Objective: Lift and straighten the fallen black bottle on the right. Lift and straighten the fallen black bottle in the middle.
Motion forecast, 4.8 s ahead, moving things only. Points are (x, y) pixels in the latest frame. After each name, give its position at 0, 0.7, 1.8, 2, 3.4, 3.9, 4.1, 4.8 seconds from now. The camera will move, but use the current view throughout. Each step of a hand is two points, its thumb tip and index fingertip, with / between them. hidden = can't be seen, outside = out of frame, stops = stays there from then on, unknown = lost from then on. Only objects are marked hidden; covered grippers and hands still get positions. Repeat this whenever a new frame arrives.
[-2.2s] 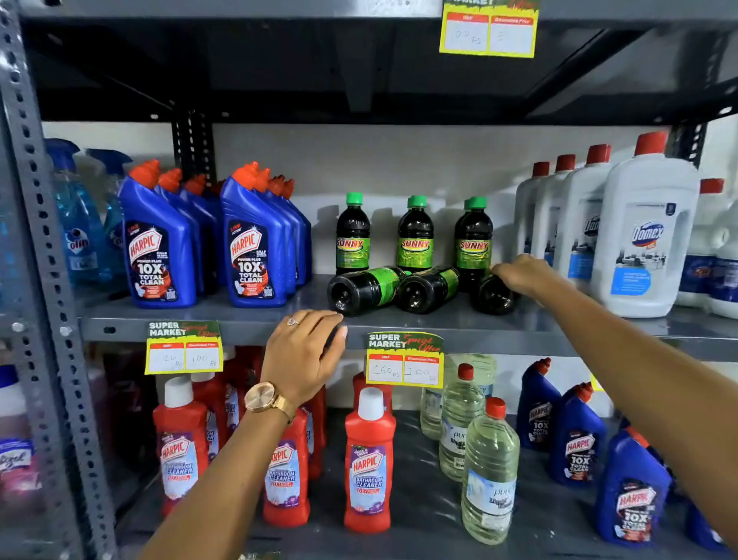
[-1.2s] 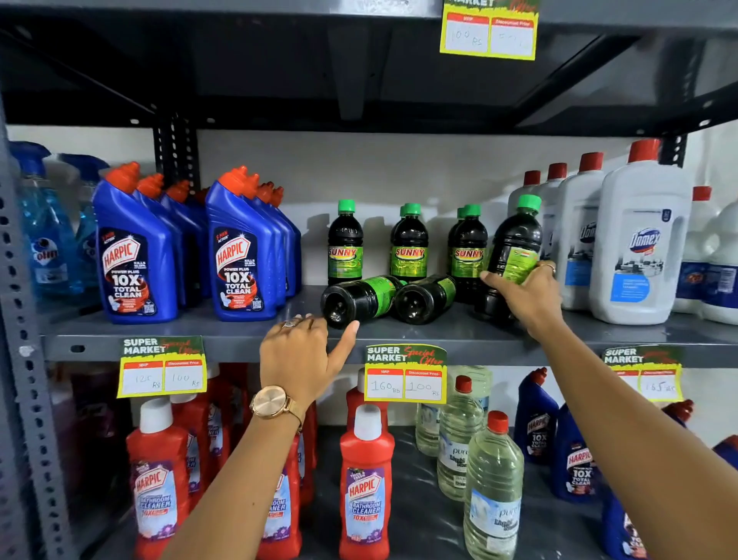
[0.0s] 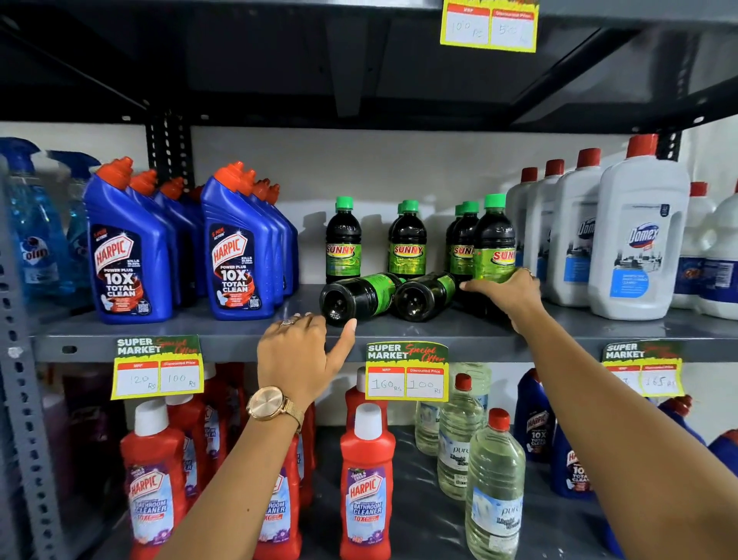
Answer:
black Sunny bottle with green cap: (423, 297) (423, 297) (423, 258) stops
left hand: (350, 320)/(317, 346) (349, 326)/(314, 343) (332, 324)/(302, 340) (331, 321)/(303, 339) (328, 320)/(302, 338) (329, 322)/(302, 337) (328, 322)/(298, 344) (303, 326)/(285, 329)
right hand: (459, 283)/(495, 282) (470, 269)/(538, 253) (400, 270)/(437, 275) (398, 280)/(444, 267) (390, 292)/(457, 274) (399, 293)/(439, 291) (394, 292)/(449, 282) (333, 265)/(378, 289)

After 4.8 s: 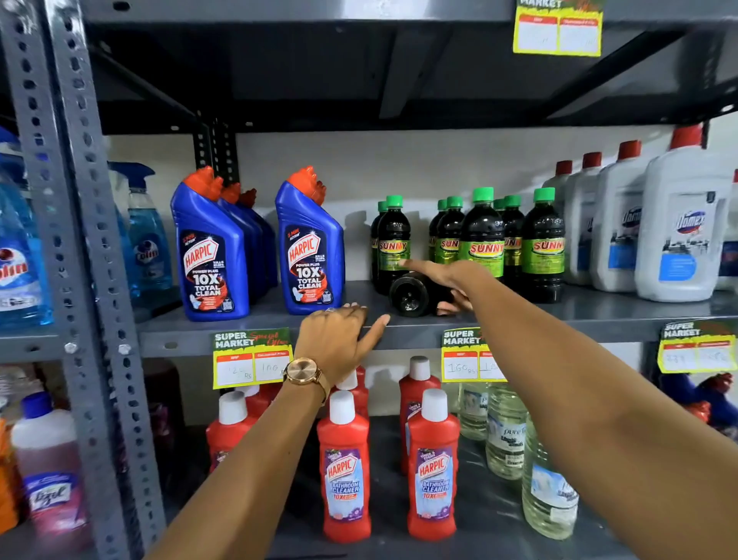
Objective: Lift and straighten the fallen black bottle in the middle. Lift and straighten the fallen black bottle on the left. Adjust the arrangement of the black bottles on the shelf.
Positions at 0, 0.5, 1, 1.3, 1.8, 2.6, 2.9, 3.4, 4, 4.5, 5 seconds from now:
black Sunny bottle with green cap: (420, 293) (418, 257) (409, 251) stops
left hand: (383, 317)/(358, 320) (383, 313)/(358, 321) (380, 312)/(359, 322) (380, 312)/(360, 321) (379, 307)/(361, 326) (378, 303)/(361, 332) (378, 301)/(362, 317) (427, 306)/(389, 273) (434, 305)/(394, 277) stops
right hand: (400, 260)/(434, 281) (404, 253)/(437, 281) (392, 272)/(413, 265) (381, 275)/(427, 261) (380, 285)/(423, 263) (393, 295)/(415, 276) (388, 282)/(428, 250) (463, 289)/(501, 274) (457, 297)/(472, 281) stops

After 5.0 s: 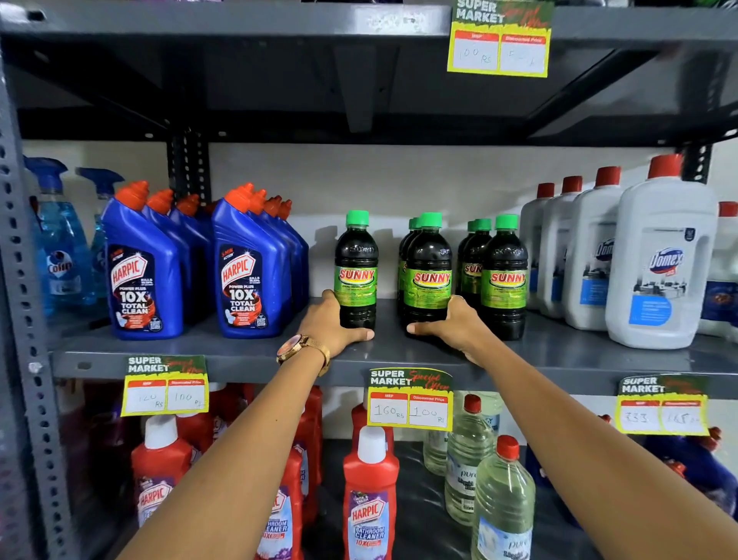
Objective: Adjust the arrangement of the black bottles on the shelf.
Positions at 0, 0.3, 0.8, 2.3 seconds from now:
left hand: (373, 334)/(341, 304) (373, 299)/(309, 251) (509, 353)/(489, 348) (452, 322)/(394, 281)
right hand: (408, 329)/(433, 308) (413, 313)/(444, 299) (485, 321)/(526, 296) (480, 322)/(493, 303)

